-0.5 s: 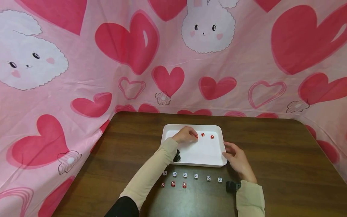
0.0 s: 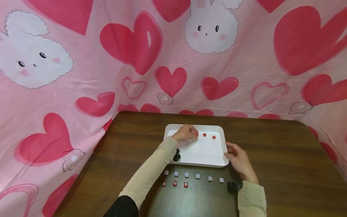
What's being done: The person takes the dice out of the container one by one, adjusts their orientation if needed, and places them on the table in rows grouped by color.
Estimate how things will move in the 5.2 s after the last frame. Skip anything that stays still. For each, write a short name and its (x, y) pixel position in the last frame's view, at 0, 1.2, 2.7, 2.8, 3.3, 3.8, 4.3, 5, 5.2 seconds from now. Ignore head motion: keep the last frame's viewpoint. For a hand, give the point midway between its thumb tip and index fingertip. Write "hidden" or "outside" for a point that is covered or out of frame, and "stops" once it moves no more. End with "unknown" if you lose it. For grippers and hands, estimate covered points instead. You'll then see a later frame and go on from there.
red die: (197, 133) (197, 129) (198, 141) (197, 142) (196, 146) (195, 149) (195, 155) (197, 170) (196, 171)
left hand: (198, 136) (199, 131) (200, 144) (199, 145) (198, 150) (197, 153) (196, 160) (198, 173) (198, 175)

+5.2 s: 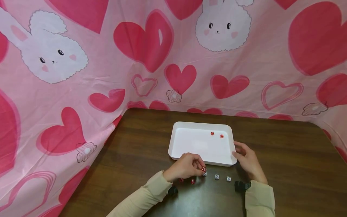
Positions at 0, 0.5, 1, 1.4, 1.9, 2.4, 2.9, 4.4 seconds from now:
red die: (203, 169) (204, 176) (204, 179) (204, 182) stops
left hand: (205, 173) (205, 181) (204, 184) (205, 185) (205, 187) (205, 187) (204, 187) (199, 155)

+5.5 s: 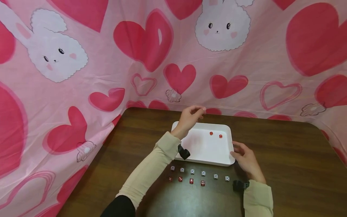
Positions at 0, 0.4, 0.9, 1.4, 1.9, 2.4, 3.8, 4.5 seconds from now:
left hand: (207, 110) (212, 113) (214, 123) (212, 131) (211, 136) (212, 138) (211, 137) (209, 134)

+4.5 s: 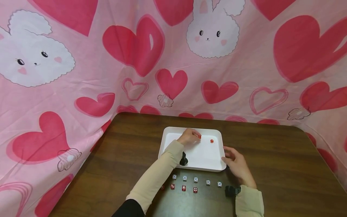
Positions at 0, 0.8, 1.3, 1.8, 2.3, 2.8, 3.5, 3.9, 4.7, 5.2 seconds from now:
red die: (200, 136) (201, 132) (201, 132) (201, 136) (202, 140) (203, 148) (205, 159) (205, 164) (206, 182) (207, 188)
left hand: (201, 140) (203, 134) (204, 135) (204, 138) (204, 144) (206, 152) (207, 162) (207, 168) (208, 187) (208, 193)

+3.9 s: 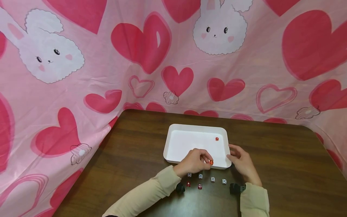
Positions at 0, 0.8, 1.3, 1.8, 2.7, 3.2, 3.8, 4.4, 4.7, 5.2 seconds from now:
red die: (211, 162) (212, 180) (212, 186) (213, 188) stops
left hand: (212, 166) (214, 185) (214, 191) (214, 193) (213, 194) (213, 194) (216, 192) (216, 162) (214, 139) (218, 118)

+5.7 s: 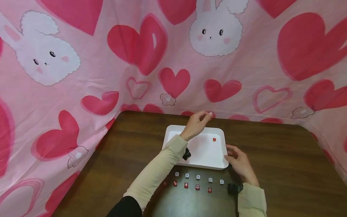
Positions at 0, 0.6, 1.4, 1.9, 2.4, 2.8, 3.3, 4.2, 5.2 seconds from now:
red die: (214, 139) (214, 139) (214, 139) (214, 140) (215, 142) (214, 143) (214, 144) (211, 138) (207, 133)
left hand: (214, 117) (216, 133) (215, 141) (215, 143) (216, 146) (215, 147) (215, 147) (212, 141) (210, 136)

